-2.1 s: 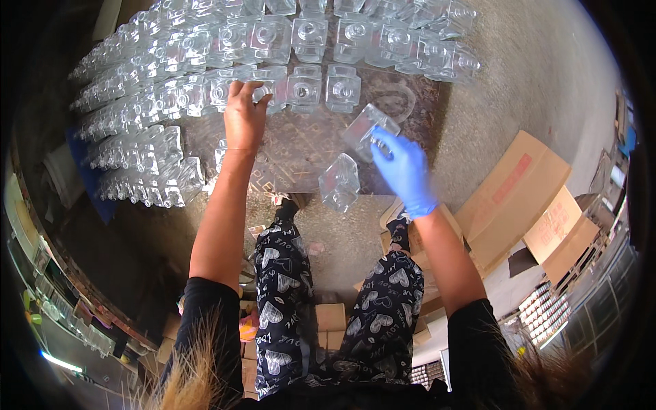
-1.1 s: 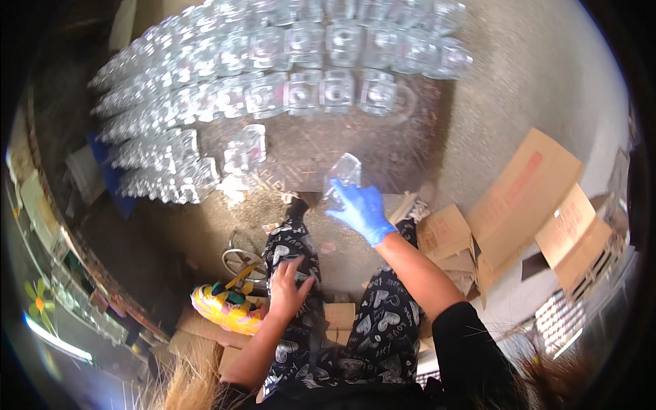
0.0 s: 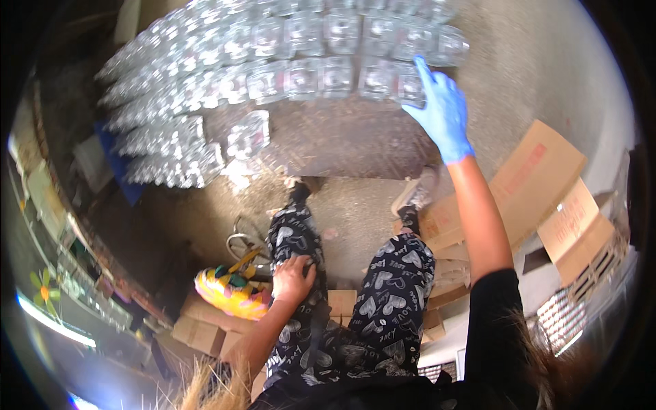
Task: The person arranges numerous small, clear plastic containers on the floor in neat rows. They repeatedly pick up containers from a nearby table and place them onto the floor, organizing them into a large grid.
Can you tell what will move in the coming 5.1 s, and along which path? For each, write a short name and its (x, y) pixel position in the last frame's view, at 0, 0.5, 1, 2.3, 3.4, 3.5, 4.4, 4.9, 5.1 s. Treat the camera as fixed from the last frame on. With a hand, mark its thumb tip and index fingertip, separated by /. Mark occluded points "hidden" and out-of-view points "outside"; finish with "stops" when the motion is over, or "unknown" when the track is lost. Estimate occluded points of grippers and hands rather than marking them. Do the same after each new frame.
clear square glass bottle: (248, 135) (251, 127) (378, 160) hidden hidden hidden hidden hidden hidden
clear square glass bottle: hidden hidden hidden (173, 149) (157, 137) (156, 137) hidden hidden hidden
left hand: (313, 267)/(308, 260) (308, 268)/(304, 261) (309, 266)/(305, 261) (263, 257)/(263, 249) (171, 142)/(165, 133) (170, 143)/(164, 135) (214, 264)/(208, 253) (187, 320)/(186, 317) (137, 319)/(137, 318)
right hand: (409, 98)/(413, 64) (239, 147)/(240, 146) (376, 172)/(377, 163) (407, 215)/(415, 195) (184, 148)/(179, 137) (181, 146)/(176, 136) (263, 221)/(269, 206) (101, 208)/(100, 193) (67, 249)/(62, 242)

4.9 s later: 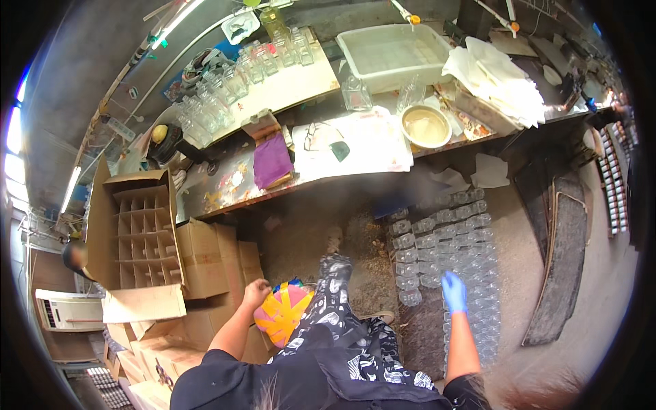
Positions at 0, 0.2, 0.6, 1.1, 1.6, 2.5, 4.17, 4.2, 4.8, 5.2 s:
clear square glass bottle: (356, 94) (356, 94) (359, 103) (354, 105) (359, 122) (374, 170) (433, 394) (433, 393) (434, 380) (430, 382)
clear square glass bottle: (302, 47) (302, 47) (302, 47) (302, 47) (306, 49) (338, 132) (451, 378) stops
clear square glass bottle: hidden hidden (214, 113) (197, 142) (183, 173) (156, 163) hidden hidden hidden (437, 352)
clear square glass bottle: hidden hidden hidden (195, 121) (200, 141) (183, 131) (436, 356) stops
left hand: (270, 289)/(266, 282) (240, 205)/(236, 201) (211, 96)/(205, 93) (177, 116)/(179, 119) (185, 139)/(181, 139) (172, 121)/(168, 122) (431, 359)/(436, 353) (432, 359)/(436, 354) (431, 361)/(436, 356) (438, 352)/(442, 346)
right hand: (443, 277)/(447, 271) (398, 176)/(402, 162) (366, 96)/(374, 82) (363, 78)/(368, 75) (302, 37)/(309, 28) (326, 135)/(333, 129) (449, 378)/(452, 378) (449, 378)/(452, 378) (430, 382)/(435, 384) (425, 384)/(427, 386)

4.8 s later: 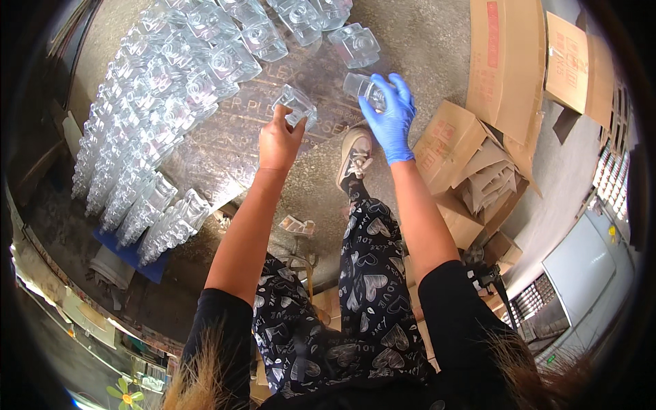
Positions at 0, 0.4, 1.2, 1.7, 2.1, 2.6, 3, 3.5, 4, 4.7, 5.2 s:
clear square glass bottle: (365, 90) (379, 89) stops
clear square glass bottle: hidden (270, 133) (270, 128) (289, 87) (299, 72) stops
clear square glass bottle: (295, 106) (297, 108) (291, 105) (326, 59) stops
clear square glass bottle: hidden hidden hidden hidden hidden hidden hidden hidden (172, 394) (179, 385) (156, 390)
left hand: (306, 121)/(290, 114) (273, 121)/(259, 115) (278, 147)/(268, 134) (296, 102)/(284, 91) (307, 81)/(294, 73) (306, 151)/(284, 124) (195, 329)/(190, 323) (243, 375)/(244, 374) (193, 391)/(196, 394) (186, 387)/(188, 385) (191, 399)/(191, 398)
right hand: (376, 93)/(379, 79) (385, 100)/(393, 91) (293, 120)/(287, 102) (326, 69)/(329, 56) (330, 63)/(334, 53) (358, 115)/(373, 85) (379, 272)/(381, 267) (145, 272)/(144, 262) (161, 385)/(158, 385) (181, 387)/(176, 384) (169, 400)/(167, 398)

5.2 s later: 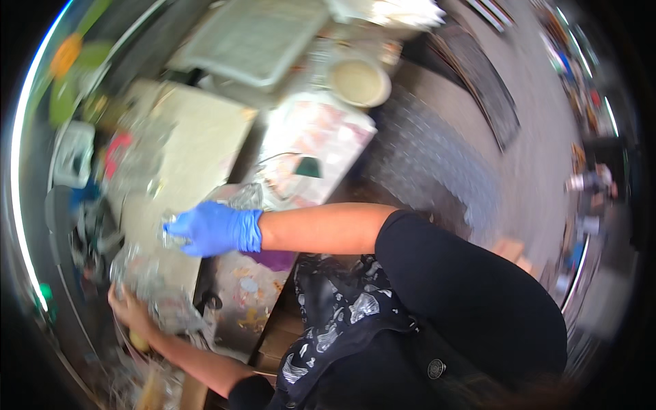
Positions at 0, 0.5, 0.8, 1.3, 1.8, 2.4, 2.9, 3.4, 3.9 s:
clear square glass bottle: (231, 203) (478, 212) (478, 212) (470, 211) (470, 206) (469, 201) (469, 201) (469, 201) hidden
clear square glass bottle: (176, 313) (362, 269) (449, 227) (452, 222) (450, 209) (449, 195) (447, 192) (450, 189) hidden
clear square glass bottle: (141, 275) (374, 207) (459, 193) (463, 202) (463, 199) (458, 201) (457, 198) (458, 196) hidden
left hand: (122, 285)/(115, 283) (355, 213)/(342, 205) (457, 196)/(451, 190) (463, 208)/(461, 202) (464, 205)/(462, 200) (450, 187)/(448, 187) (446, 199)/(447, 193) (450, 194)/(452, 188) (399, 247)/(395, 235)
right hand: (184, 245)/(180, 235) (462, 204)/(460, 196) (479, 216)/(481, 213) (471, 213)/(473, 211) (469, 212)/(474, 209) (460, 196)/(461, 195) (455, 201)/(458, 197) (457, 198)/(462, 193) (456, 286)/(456, 284)

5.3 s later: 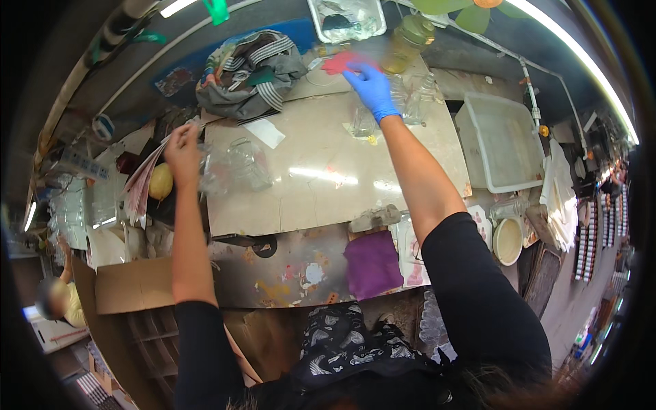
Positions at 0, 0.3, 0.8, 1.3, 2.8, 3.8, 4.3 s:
clear square glass bottle: (366, 115) (375, 142) (440, 259) (472, 347) (435, 354) (456, 345) (449, 337)
clear square glass bottle: (418, 100) (418, 100) (469, 218) (488, 322) (438, 338) stops
clear square glass bottle: (249, 164) (249, 164) (243, 170) (416, 285) (424, 353) stops
clear square glass bottle: (213, 169) (204, 207) (267, 263) (354, 323) (417, 350) stops
left hand: (194, 126)/(193, 127) (236, 149)/(221, 134) (224, 158)/(215, 141) (390, 286)/(389, 274) (416, 359)/(420, 354) stops
right hand: (346, 73)/(352, 64) (361, 76)/(374, 68) (378, 87)/(377, 89) (478, 333)/(488, 323) (442, 350)/(443, 351) (454, 349)/(458, 348) (449, 339)/(453, 338)

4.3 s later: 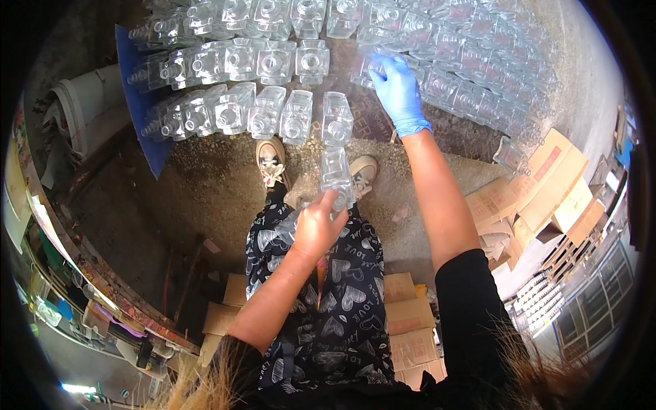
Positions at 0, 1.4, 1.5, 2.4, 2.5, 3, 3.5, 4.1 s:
clear square glass bottle: (369, 67) (300, 63) (300, 63) (300, 63) (300, 63) hidden hidden hidden
clear square glass bottle: (336, 179) (344, 73) (345, 70) (313, 63) (313, 62) hidden hidden hidden
clear square glass bottle: (287, 228) (292, 231) (292, 228) (292, 227) (290, 227) (324, 224) (370, 216) (380, 202)
left hand: (343, 211)/(335, 197) (317, 239)/(308, 228) (318, 238)/(309, 228) (319, 233)/(312, 226) (315, 233)/(309, 226) (332, 228)/(329, 225) (377, 214)/(373, 213) (401, 211)/(395, 206)
right hand: (371, 71)/(376, 58) (351, 84)/(365, 69) (349, 80)/(363, 67) (307, 69)/(308, 58) (304, 68)/(306, 61) (429, 133)/(438, 122) (454, 109)/(468, 93) (457, 95)/(476, 84)

